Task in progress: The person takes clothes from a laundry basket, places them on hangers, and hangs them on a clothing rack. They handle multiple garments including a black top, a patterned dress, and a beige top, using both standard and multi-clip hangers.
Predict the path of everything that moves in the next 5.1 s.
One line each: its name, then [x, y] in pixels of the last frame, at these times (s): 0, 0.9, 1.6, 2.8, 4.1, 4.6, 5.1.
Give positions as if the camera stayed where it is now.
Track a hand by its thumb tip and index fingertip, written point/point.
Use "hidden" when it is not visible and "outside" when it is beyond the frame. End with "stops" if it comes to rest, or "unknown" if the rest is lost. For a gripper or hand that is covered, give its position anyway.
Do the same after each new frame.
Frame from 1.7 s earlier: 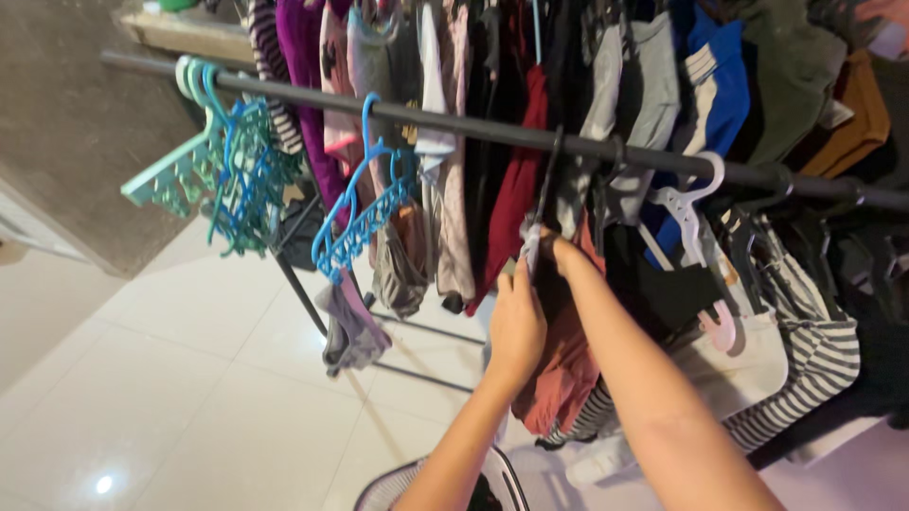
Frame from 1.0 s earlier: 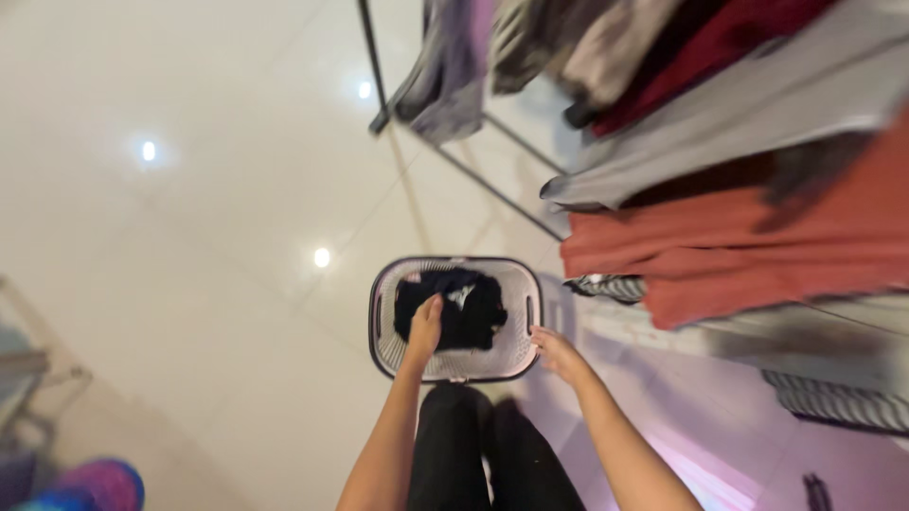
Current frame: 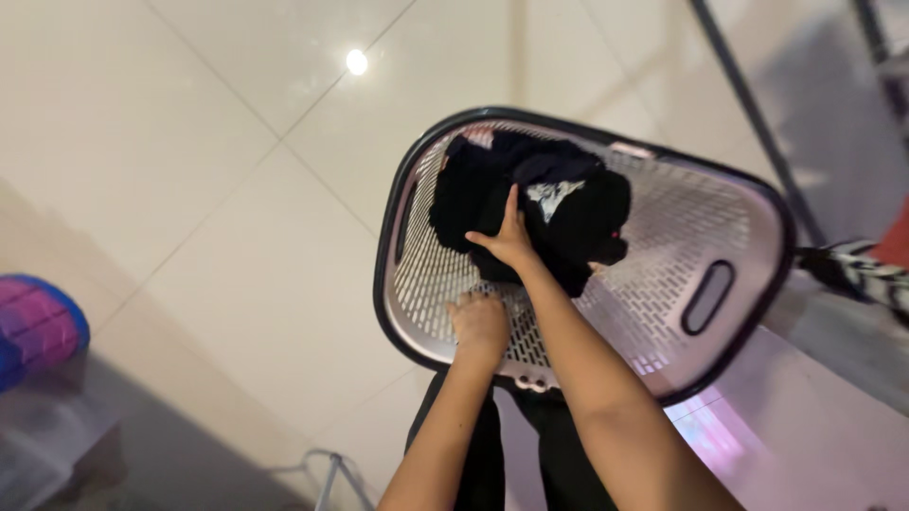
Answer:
pink laundry basket with black rim: [575, 255] [790, 381] stops
black long-sleeved top: [490, 199] [587, 409] outside hidden hidden outside hidden
left hand: [500, 303]/[494, 291] [531, 377]/[522, 321] outside unknown
right hand: [476, 236]/[523, 184] outside/[698, 481] outside unknown

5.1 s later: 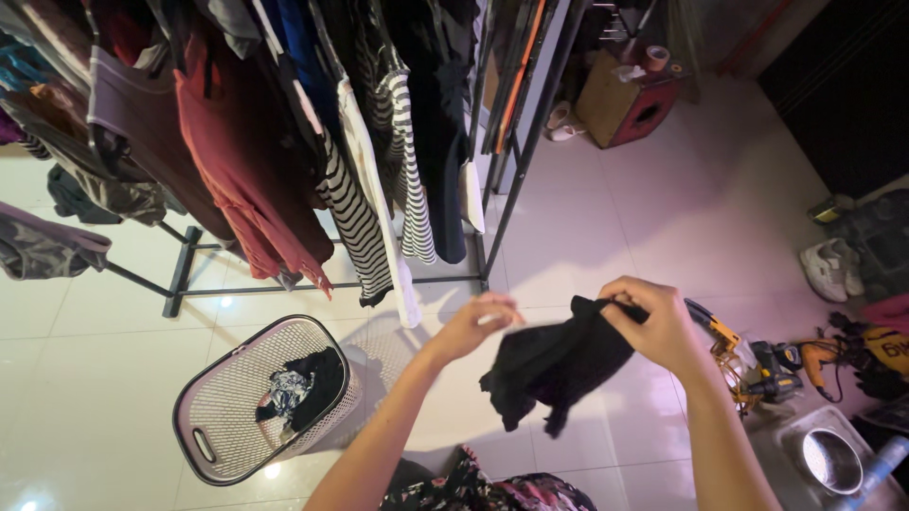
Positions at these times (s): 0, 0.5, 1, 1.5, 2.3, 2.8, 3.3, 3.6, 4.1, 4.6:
black long-sleeved top: [561, 358] [585, 359] [570, 328] [537, 307] [522, 365] [538, 382] [544, 379] [508, 347] [525, 309] [538, 312]
black plastic hanger: hidden hidden hidden hidden hidden [460, 39] [457, 36] [467, 55] [462, 223] [473, 342]
left hand: [509, 321]/[519, 318] [537, 393]/[521, 360] [474, 296]/[473, 282] [438, 245]/[439, 236] [529, 244]/[546, 240] [476, 91]/[479, 71] [470, 95]/[470, 68] [467, 117]/[465, 84] [451, 297]/[450, 281] [467, 365]/[459, 359]
right hand: [607, 311]/[608, 299] [631, 328]/[631, 314] [708, 288]/[716, 286] [634, 297]/[635, 295] [575, 372]/[602, 379] [598, 348]/[583, 330] [578, 329]/[561, 318] [559, 316]/[546, 316] [580, 277]/[586, 269] [562, 238]/[565, 235]

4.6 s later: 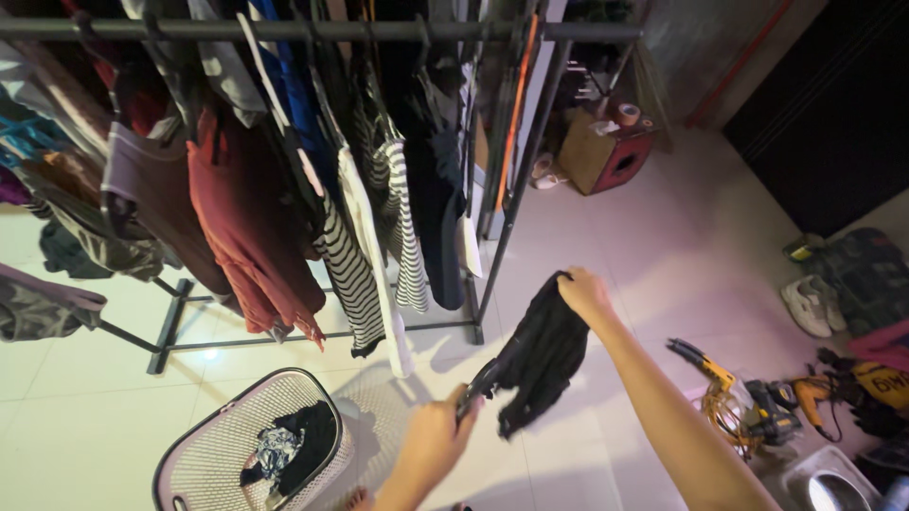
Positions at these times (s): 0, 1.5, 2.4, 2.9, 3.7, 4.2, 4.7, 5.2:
black long-sleeved top: [543, 352] [506, 265] [475, 336] [508, 355] [499, 346] [442, 368] [167, 507] [221, 442]
black plastic hanger: [483, 380] [509, 322] [508, 280] [530, 289] [535, 295] [446, 307] [128, 392] [52, 382]
left hand: [477, 404]/[468, 399] [513, 328]/[521, 328] [547, 284]/[512, 274] [578, 287]/[548, 288] [411, 325]/[386, 304] [306, 380]/[285, 364] outside [33, 450]/outside
right hand: [562, 279]/[564, 276] [543, 325]/[548, 306] [598, 349]/[597, 343] [594, 372]/[602, 323] [608, 319]/[611, 301] [538, 312]/[535, 293] [289, 357]/[276, 348] [207, 404]/[206, 383]

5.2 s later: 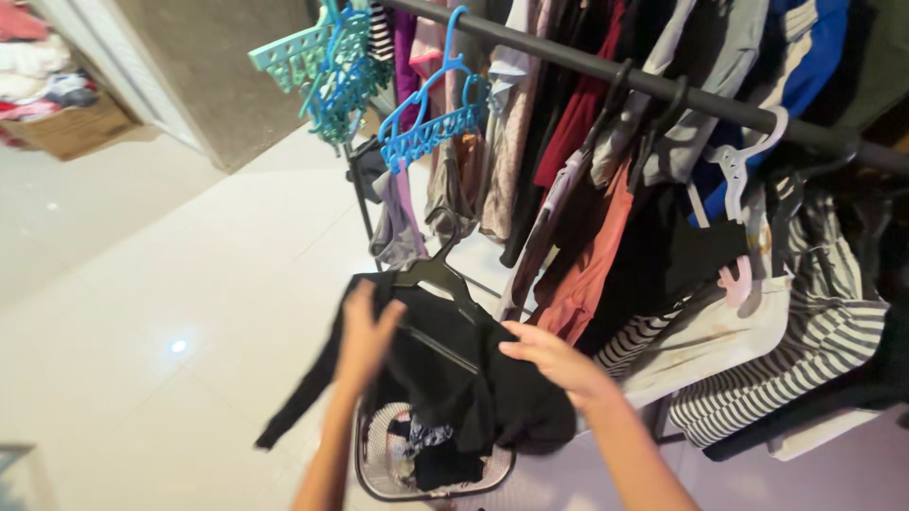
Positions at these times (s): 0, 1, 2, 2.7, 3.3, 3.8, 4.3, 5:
pink laundry basket with black rim: [426, 457] [426, 457] [426, 457] [445, 430] [464, 447] [466, 452] [454, 447] [454, 447]
black long-sleeved top: [447, 369] [464, 169] [694, 184] stops
black plastic hanger: [433, 273] [503, 120] hidden hidden hidden hidden hidden hidden
blue and white patterned dress: [429, 434] [429, 434] [429, 434] [429, 434] [429, 434] [435, 443] [444, 457] [493, 460]
left hand: [398, 307]/[368, 283] [475, 215]/[469, 180] [415, 480]/[415, 461] outside/[448, 509] [434, 503]/[436, 497] [436, 493]/[435, 486] [449, 474]/[466, 474] outside
right hand: [508, 351]/[501, 331] [486, 156]/[505, 150] [492, 451]/[491, 429] [520, 500]/[508, 491] [484, 485]/[479, 479] [458, 472]/[458, 470] outside [527, 472]/[517, 472]

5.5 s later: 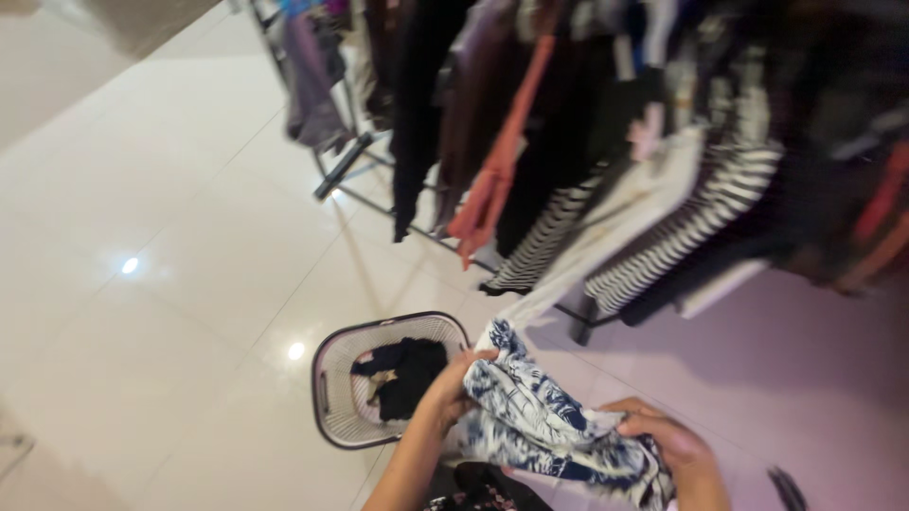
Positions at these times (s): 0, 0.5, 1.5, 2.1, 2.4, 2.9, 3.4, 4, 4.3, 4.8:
blue and white patterned dress: [547, 423] [650, 386] outside outside outside outside [807, 398] [839, 378] [829, 378] [793, 383]
black plastic hanger: hidden hidden [891, 137] [865, 115] [886, 119] [766, 199] [730, 257] [767, 326] [760, 293] [778, 326]
left hand: [496, 351]/[505, 353] [703, 365]/[694, 357] [675, 338]/[671, 322] [774, 174]/[781, 135] [794, 162]/[788, 149] [638, 263]/[618, 274] [544, 289]/[552, 273] [600, 304]/[599, 292] [592, 277]/[593, 265] [643, 305]/[640, 296]
right hand: [622, 425]/[598, 410] [647, 403]/[673, 367] outside outside unknown

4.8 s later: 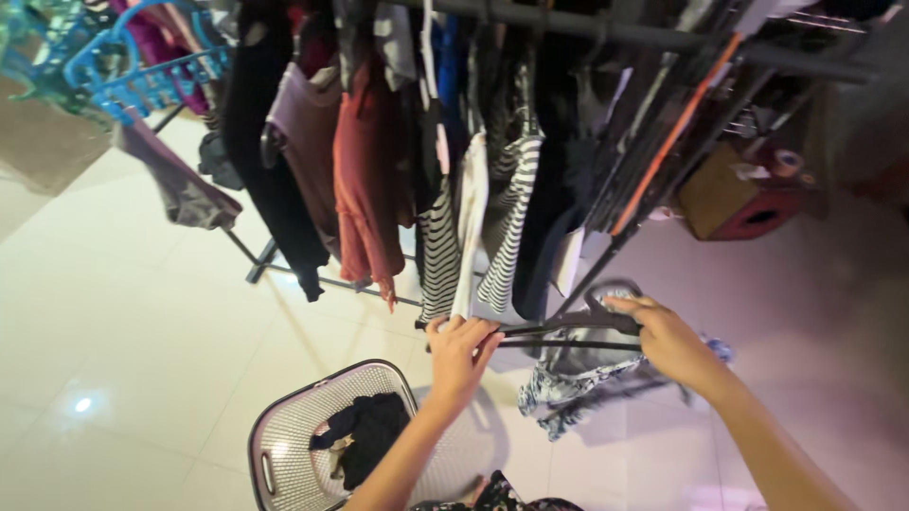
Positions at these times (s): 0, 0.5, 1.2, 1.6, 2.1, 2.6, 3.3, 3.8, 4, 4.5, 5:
blue and white patterned dress: [596, 372] [627, 383] [606, 371] [572, 367] [566, 369] [514, 364] [582, 291] [581, 308] [582, 295] [601, 219] [588, 271]
black plastic hanger: [582, 326] [547, 299] [628, 269] [589, 317] [598, 297] [559, 303] [629, 204] [645, 119] [641, 122] [654, 139] [636, 115]
bunch of black and orange hangers: [668, 135] [668, 135] [668, 135] [668, 135] [668, 135] [668, 135] [693, 126] [686, 131] [686, 127] [689, 134] [684, 183]
left hand: [498, 336]/[495, 329] [465, 320]/[459, 311] [458, 347]/[446, 332] [472, 326]/[484, 301] [466, 327]/[457, 305] [427, 350]/[443, 314] [551, 366]/[558, 288] [659, 188]/[631, 128] [642, 207]/[625, 152] [646, 244]/[628, 191] [613, 152]/[613, 124]
right hand: [643, 334]/[605, 301] [626, 319]/[627, 304] [703, 320]/[705, 327] [655, 347]/[652, 349] [654, 332]/[654, 343] [600, 224]/[647, 179] [656, 211]/[663, 161] [647, 211]/[660, 170] [648, 214]/[659, 171] [662, 202]/[681, 176] [635, 237]/[658, 185]

